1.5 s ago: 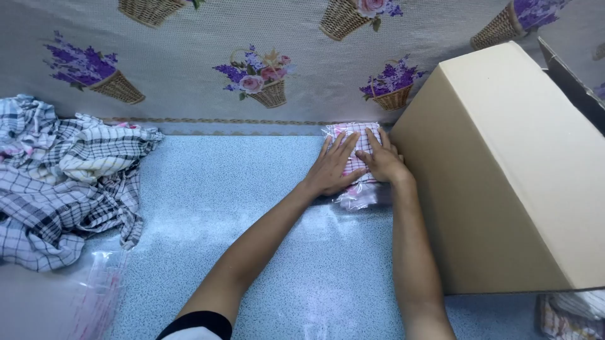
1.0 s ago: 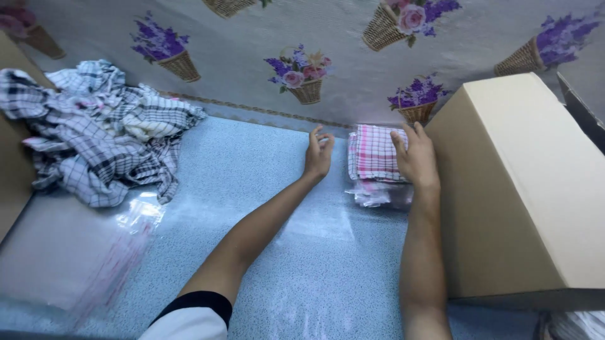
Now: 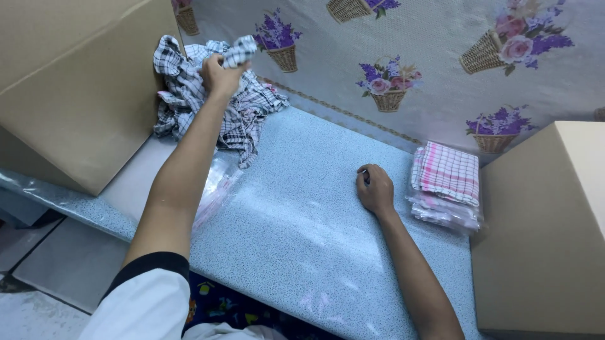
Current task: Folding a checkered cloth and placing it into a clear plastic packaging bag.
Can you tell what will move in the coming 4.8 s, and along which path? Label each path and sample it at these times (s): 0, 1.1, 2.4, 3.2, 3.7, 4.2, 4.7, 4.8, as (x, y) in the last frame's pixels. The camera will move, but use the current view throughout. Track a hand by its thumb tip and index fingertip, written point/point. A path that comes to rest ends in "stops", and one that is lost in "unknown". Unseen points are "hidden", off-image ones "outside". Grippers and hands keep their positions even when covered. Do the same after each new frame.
white cloth with dark checkered borders: (236, 53) (358, 136) (359, 121) (342, 162) (372, 129) (339, 178) (338, 184) (338, 184)
left hand: (250, 62)/(232, 61) (351, 125)/(351, 118) (279, 65)/(293, 69) (306, 68)/(318, 83) (314, 89)/(319, 82) (321, 140)/(321, 133) (330, 193)/(323, 146) (329, 194)/(323, 142)
right hand: (361, 174)/(359, 174) (396, 133)/(392, 126) (470, 136)/(478, 127) (384, 167)/(392, 162) (447, 131)/(456, 133) (383, 181)/(387, 172) (370, 198)/(371, 174) (371, 196)/(371, 174)

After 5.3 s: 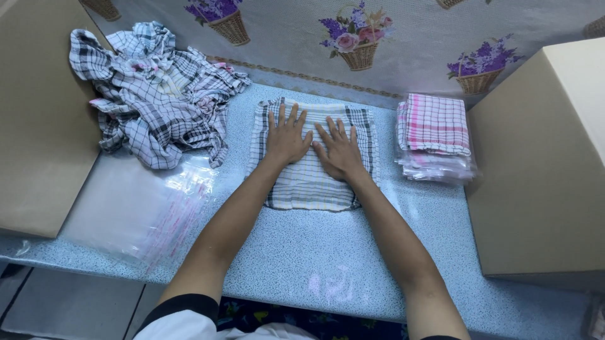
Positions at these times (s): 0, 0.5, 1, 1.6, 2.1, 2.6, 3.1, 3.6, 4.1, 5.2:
white cloth with dark checkered borders: (313, 156) (317, 155) (317, 155) (316, 155) (317, 153) (311, 169) (345, 73) (305, 140) (297, 143) (304, 136)
left hand: (311, 132)/(306, 112) (315, 133)/(295, 107) (317, 135)/(296, 108) (317, 133)/(301, 110) (308, 128)/(292, 104) (267, 128)/(272, 125) (279, 59)/(284, 53) (264, 135)/(263, 122) (331, 171)/(326, 161) (338, 161)/(328, 144)
right hand: (312, 140)/(316, 125) (334, 130)/(350, 121) (345, 132)/(357, 123) (321, 137)/(331, 122) (348, 131)/(360, 115) (350, 145)/(349, 139) (416, 93)/(423, 88) (352, 169)/(355, 163) (347, 138)/(360, 123) (347, 135)/(352, 121)

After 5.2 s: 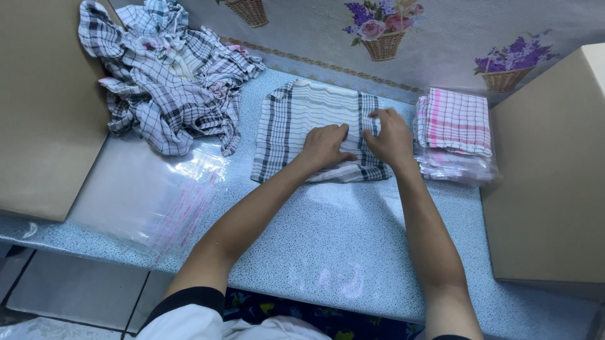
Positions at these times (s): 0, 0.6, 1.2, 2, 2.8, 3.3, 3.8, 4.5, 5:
white cloth with dark checkered borders: (319, 129) (319, 132) (331, 141) (333, 141) (324, 151) (337, 74) (308, 146) (301, 145) (308, 136)
left hand: (353, 157)/(343, 139) (336, 125)/(320, 103) (352, 143)/(341, 116) (321, 117)/(289, 89) (289, 109)/(290, 106) (267, 36)/(275, 31) (295, 118)/(287, 101) (341, 177)/(343, 158) (349, 176)/(350, 150)
right hand: (364, 131)/(370, 116) (346, 182)/(356, 181) (346, 128)/(355, 111) (346, 136)/(366, 115) (366, 153)/(367, 137) (410, 92)/(425, 94) (365, 145)/(369, 132) (364, 117)/(369, 109) (392, 109)/(395, 94)

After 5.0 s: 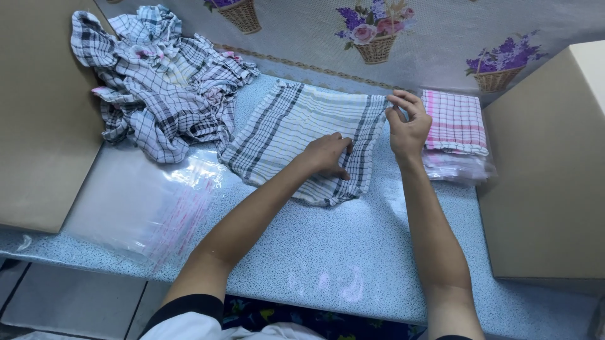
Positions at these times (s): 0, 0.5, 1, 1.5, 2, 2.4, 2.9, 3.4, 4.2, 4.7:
white cloth with dark checkered borders: (304, 140) (307, 139) (315, 136) (318, 135) (319, 134) (318, 136) (318, 145) (319, 151) (313, 124) (301, 133)
left hand: (346, 178)/(346, 152) (354, 174)/(352, 151) (332, 127)/(321, 99) (327, 122)/(299, 100) (328, 124)/(298, 98) (278, 101)/(263, 84) (293, 98)/(277, 97) (294, 124)/(295, 106) (279, 76)/(279, 70) (281, 97)/(281, 89)
right hand: (386, 110)/(389, 95) (390, 105)/(384, 100) (339, 138)/(339, 121) (331, 144)/(347, 120) (331, 146)/(348, 119) (376, 128)/(379, 109) (365, 129)/(375, 119) (374, 122)/(374, 106) (364, 128)/(360, 121) (334, 160)/(337, 150)

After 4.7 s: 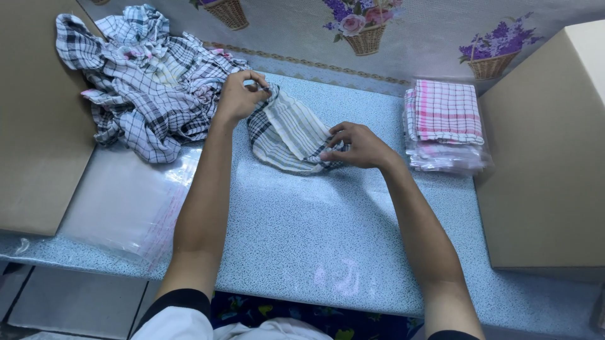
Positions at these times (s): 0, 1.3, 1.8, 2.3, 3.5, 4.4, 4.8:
white cloth with dark checkered borders: (290, 132) (330, 130) (353, 119) (355, 105) (354, 88) (330, 102) (330, 118)
left hand: (269, 96)/(269, 87) (327, 99)/(339, 96) (338, 116)/(342, 98) (291, 91)/(301, 81) (286, 72)/(285, 64) (265, 56)/(243, 84) (275, 77)/(274, 55)
right hand: (323, 158)/(327, 148) (354, 107)/(360, 114) (361, 100)/(365, 105) (415, 79)/(428, 87) (428, 82)/(433, 66) (409, 94)/(411, 86) (398, 109)/(395, 99)

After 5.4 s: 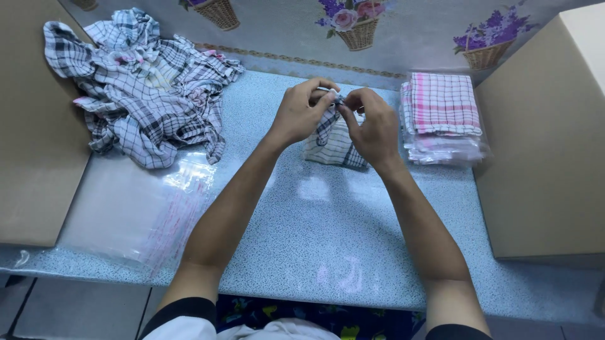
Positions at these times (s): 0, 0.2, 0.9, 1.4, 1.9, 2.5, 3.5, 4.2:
white cloth with dark checkered borders: (335, 137) (331, 135) (335, 140) (333, 141) (328, 141) (327, 135) (319, 132) (306, 115)
left hand: (333, 94)/(340, 89) (319, 93)/(324, 85) (349, 109)/(347, 102) (343, 120)/(347, 105) (326, 119)/(336, 100) (315, 105)/(327, 86) (304, 91)/(300, 70) (257, 61)/(255, 55)
right hand: (341, 106)/(346, 102) (348, 105)/(345, 103) (345, 105)/(361, 100) (349, 110)/(353, 106) (346, 107)/(340, 104) (340, 106)/(345, 90) (350, 126)/(356, 111) (358, 119)/(345, 116)

